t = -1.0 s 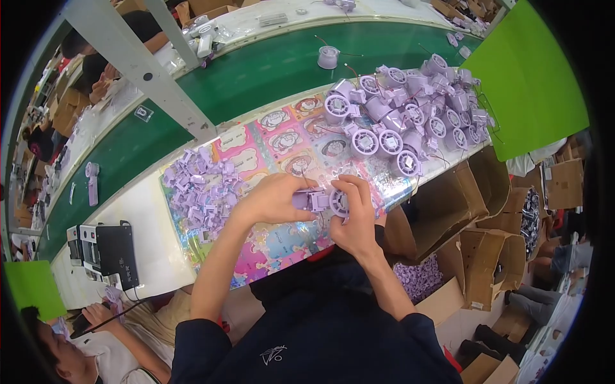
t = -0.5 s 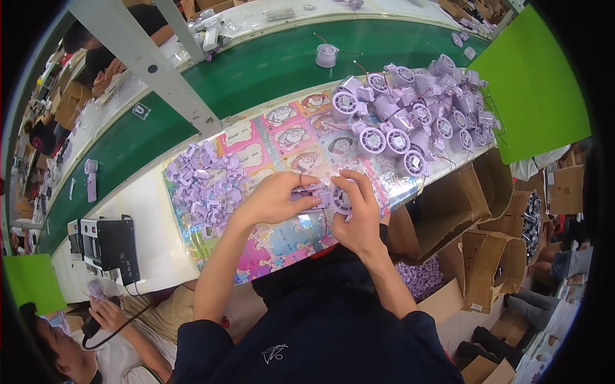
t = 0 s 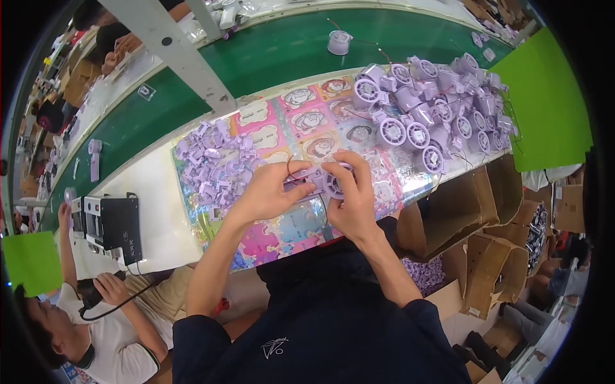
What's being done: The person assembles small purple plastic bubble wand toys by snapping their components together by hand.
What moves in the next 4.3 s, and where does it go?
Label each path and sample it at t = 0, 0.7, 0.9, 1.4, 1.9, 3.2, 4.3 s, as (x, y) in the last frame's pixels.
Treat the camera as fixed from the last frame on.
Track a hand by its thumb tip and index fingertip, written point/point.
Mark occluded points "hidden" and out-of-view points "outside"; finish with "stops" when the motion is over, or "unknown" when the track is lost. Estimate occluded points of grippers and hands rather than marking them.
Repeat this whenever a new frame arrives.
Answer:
purple bubble wand with handle: (320, 180) (298, 174) (289, 175) (275, 70) (243, 64) (160, 101) (160, 101)
round purple wand head with wires: (338, 42) (338, 42) (338, 42) (338, 42) (338, 42) (300, 181) (307, 200)
small purple plastic connector: hidden hidden hidden hidden hidden (325, 166) (318, 186)
left hand: (312, 190)/(311, 168) (301, 189)/(300, 167) (297, 184)/(295, 165) (273, 81)/(264, 76) (244, 66)/(233, 70) (296, 178)/(293, 165) (306, 188)/(306, 186)
right hand: (337, 193)/(325, 167) (327, 179)/(303, 159) (323, 175)/(298, 154) (272, 174)/(263, 159) (319, 167)/(315, 155) (326, 176)/(333, 159) (313, 194)/(314, 179)

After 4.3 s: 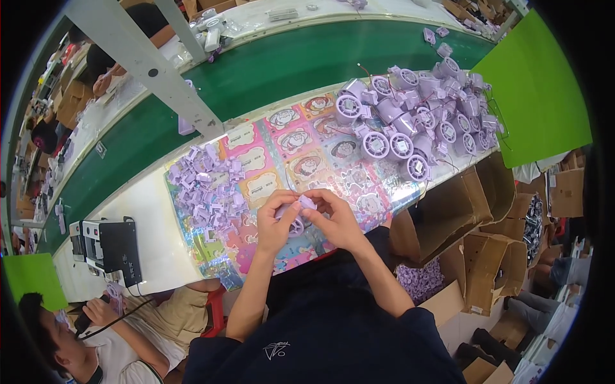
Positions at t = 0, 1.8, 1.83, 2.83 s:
round purple wand head with wires: (292, 221) (348, 187) (348, 189) (310, 203)
small purple plastic connector: (307, 203) hidden hidden (307, 184)
left hand: (296, 205)/(297, 203) (297, 195)/(301, 192) (297, 195)/(301, 192) (290, 193)/(290, 184)
right hand: (303, 211)/(303, 196) (366, 173)/(367, 172) (366, 174)/(367, 173) (343, 168)/(338, 159)

